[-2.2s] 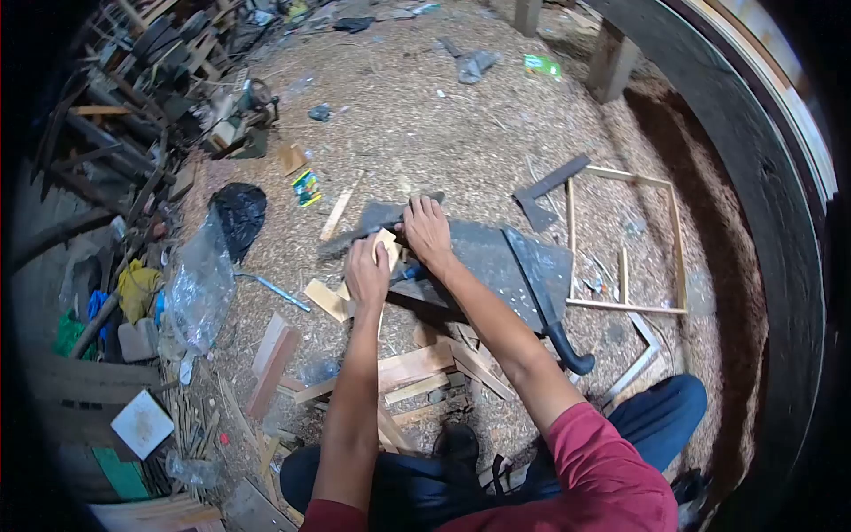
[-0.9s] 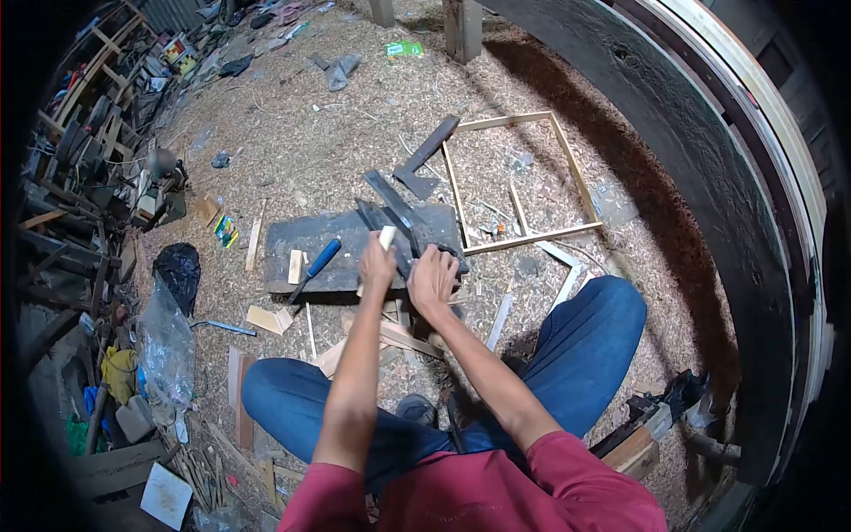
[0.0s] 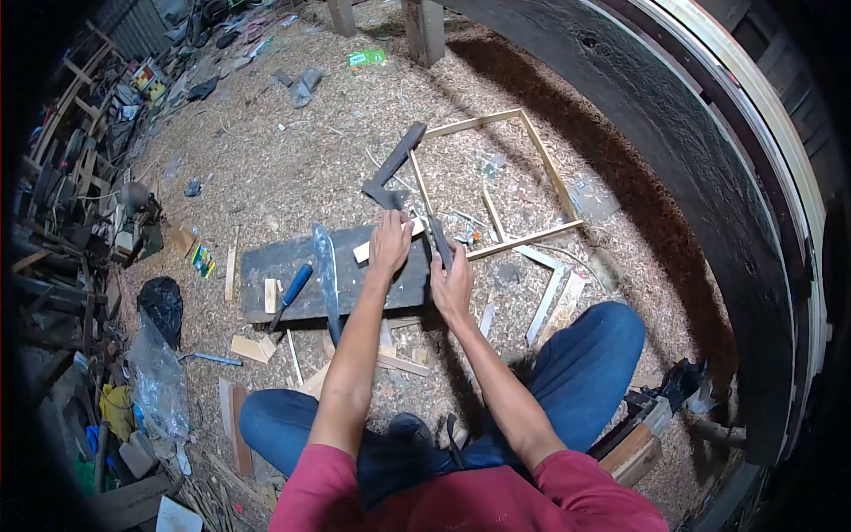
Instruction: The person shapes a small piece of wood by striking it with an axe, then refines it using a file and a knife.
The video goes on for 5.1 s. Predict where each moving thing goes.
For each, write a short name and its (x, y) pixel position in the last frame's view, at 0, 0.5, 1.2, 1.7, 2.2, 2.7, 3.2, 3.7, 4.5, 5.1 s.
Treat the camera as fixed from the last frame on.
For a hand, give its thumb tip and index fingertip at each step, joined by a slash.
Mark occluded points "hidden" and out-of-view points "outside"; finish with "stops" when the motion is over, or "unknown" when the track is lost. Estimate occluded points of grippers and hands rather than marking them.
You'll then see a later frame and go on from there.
dark-handled hand saw: (435, 231) (435, 236) (435, 248) (444, 248) (438, 239) (446, 254) (431, 227) (442, 253) stops
left hand: (411, 224)/(401, 221) (408, 211)/(402, 209) (409, 213)/(406, 215) (405, 210)/(402, 214) stops
right hand: (435, 254)/(447, 244) (446, 274)/(455, 268) (443, 280)/(455, 279) (457, 281)/(468, 283) (447, 270)/(458, 272) (454, 281)/(465, 285) (445, 262)/(453, 267) (453, 284)/(462, 286) (461, 288)/(467, 293) (465, 292)/(470, 300)

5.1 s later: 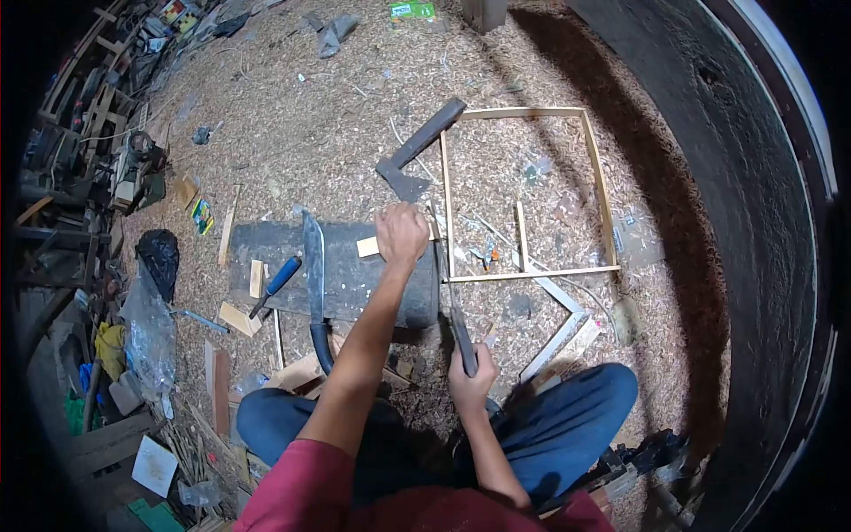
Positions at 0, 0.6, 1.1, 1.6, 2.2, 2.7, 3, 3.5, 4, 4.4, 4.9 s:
dark-handled hand saw: (449, 290) (448, 292) (441, 271) (444, 274) (439, 254) (444, 260) (443, 269) (439, 268) (445, 291) (442, 279) (434, 267)
left hand: (416, 212)/(416, 215) (413, 213)/(414, 217) (415, 214)/(416, 216) (416, 212)/(417, 217) (419, 213)/(418, 214) (418, 212)/(416, 217) (421, 214)/(417, 215) (426, 246)/(417, 226) stops
right hand: (461, 343)/(465, 351) (459, 345)/(463, 354) (453, 321)/(457, 333) (458, 327)/(462, 338) (443, 300)/(449, 313) (452, 309)/(458, 322) (444, 315)/(449, 329) (449, 312)/(456, 321) (459, 333)/(462, 338) (457, 324)/(462, 329) (448, 312)/(453, 315)

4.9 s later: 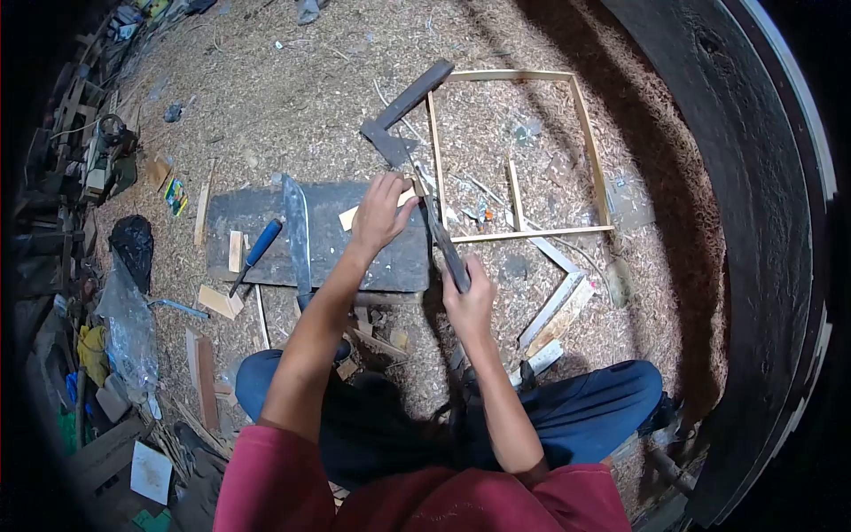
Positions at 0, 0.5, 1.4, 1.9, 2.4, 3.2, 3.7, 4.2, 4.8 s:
dark-handled hand saw: (435, 222) (443, 251) (434, 226) (446, 264) (441, 237) (438, 230) (441, 234) stops
right hand: (451, 270)/(457, 273) (460, 296)/(465, 300) (449, 273)/(455, 276) (461, 306)/(465, 305) (455, 279)/(462, 289) (442, 269)/(450, 278) (452, 279)/(462, 287) stops

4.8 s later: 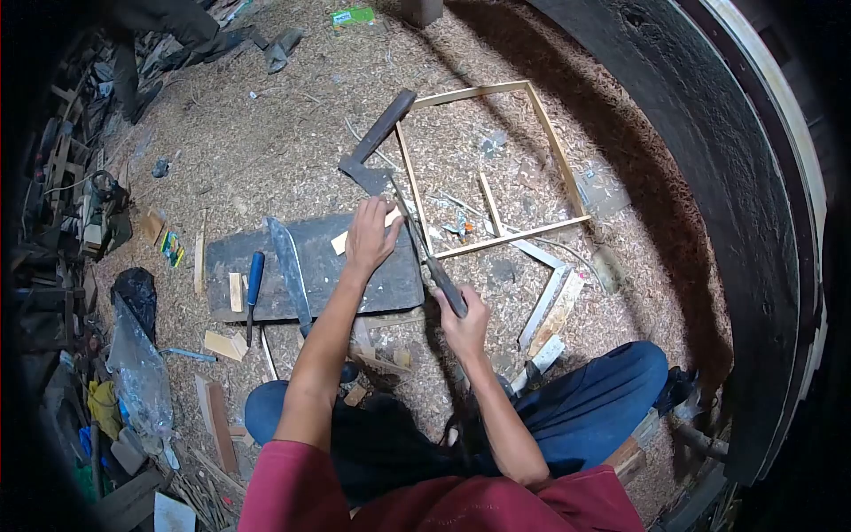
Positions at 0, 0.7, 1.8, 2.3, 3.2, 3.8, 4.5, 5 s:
small pale wood strip: (368, 230) (368, 233) (369, 233) (369, 232) (371, 254) (378, 261) stops
dark-handled hand saw: (425, 253) (430, 260) (428, 255) (428, 256) (431, 272) (427, 268) (437, 297) (432, 290)
left hand: (400, 218)/(390, 207) (401, 222)/(392, 211) (402, 222)/(393, 210) (401, 223)/(390, 212) (405, 247)/(395, 231) (414, 258)/(401, 241) stops
right hand: (440, 292)/(450, 300) (447, 298)/(454, 304) (443, 294)/(452, 303) (441, 295)/(452, 302) (441, 310)/(453, 314) (438, 313)/(450, 319) (449, 342)/(459, 346) (443, 331)/(452, 334)

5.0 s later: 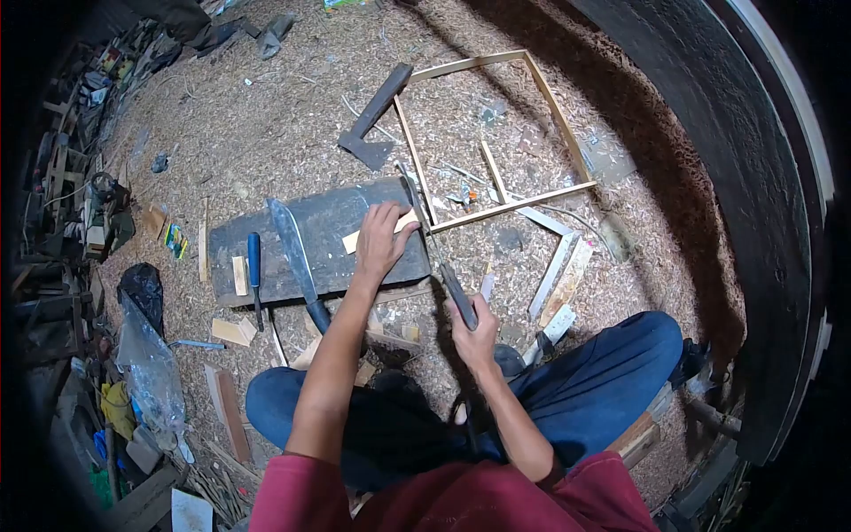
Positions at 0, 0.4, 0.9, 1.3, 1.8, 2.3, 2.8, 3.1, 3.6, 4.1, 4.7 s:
small pale wood strip: (380, 230) (381, 230) (380, 230) (381, 229) (381, 229) (382, 229) (382, 229) (382, 230) (383, 227) (383, 225) (367, 204)
dark-handled hand saw: (437, 258) (434, 246) (446, 265) (448, 268) (445, 254) (438, 241) (450, 268) (439, 242) (446, 258) (452, 235) (422, 206)
left hand: (417, 225)/(406, 210) (417, 223)/(406, 209) (416, 219)/(406, 207) (416, 221)/(406, 208) (417, 220)/(406, 209) (416, 219)/(405, 209) (418, 220)/(406, 209) (417, 221)/(406, 210) (417, 220)/(407, 207) (415, 216)/(403, 204) (397, 196)/(386, 181)
right hand: (450, 300)/(459, 303) (446, 300)/(457, 303) (460, 310)/(471, 315) (460, 308)/(470, 313) (460, 298)/(468, 302) (454, 286)/(464, 291) (467, 317)/(475, 318) (453, 284)/(462, 287) (460, 296)/(470, 302) (461, 279)/(472, 283) (432, 241)/(446, 245)

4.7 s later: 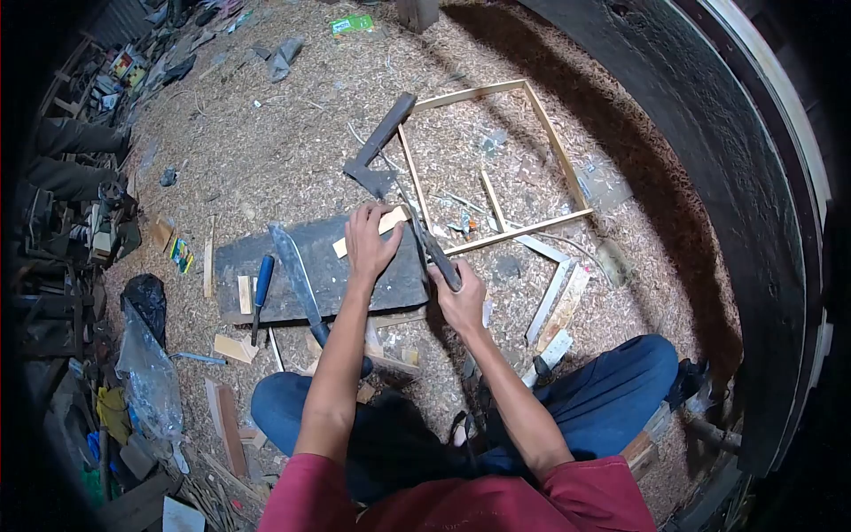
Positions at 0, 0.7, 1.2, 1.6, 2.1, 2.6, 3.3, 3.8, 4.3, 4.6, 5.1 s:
small pale wood strip: (371, 231) (365, 233) (365, 233) (364, 234) (365, 235) (385, 261) (335, 310) (300, 322) (348, 275) (396, 261) (403, 266)
long machete knife with curved black handle: (304, 293) (304, 293) (304, 293) (304, 293) (304, 293) (304, 293) (304, 293) (316, 303) (374, 220) (403, 203) (398, 206)
left hand: (400, 225)/(390, 210) (398, 225)/(388, 210) (397, 224)/(387, 209) (397, 222)/(387, 208) (398, 226)/(388, 213) (412, 248)/(398, 235) (345, 305)/(327, 300) (299, 317)/(291, 315) (345, 273)/(335, 258) (397, 270)/(387, 241) (402, 283)/(402, 251)
right hand: (431, 268)/(445, 273) (420, 262)/(434, 264) (423, 256)/(434, 259) (427, 262)/(433, 262) (423, 261)/(431, 266) (439, 277)/(455, 272) (363, 306)/(370, 296) (319, 351)/(334, 325) (373, 288)/(397, 267) (403, 278)/(428, 259) (412, 284)/(433, 262)

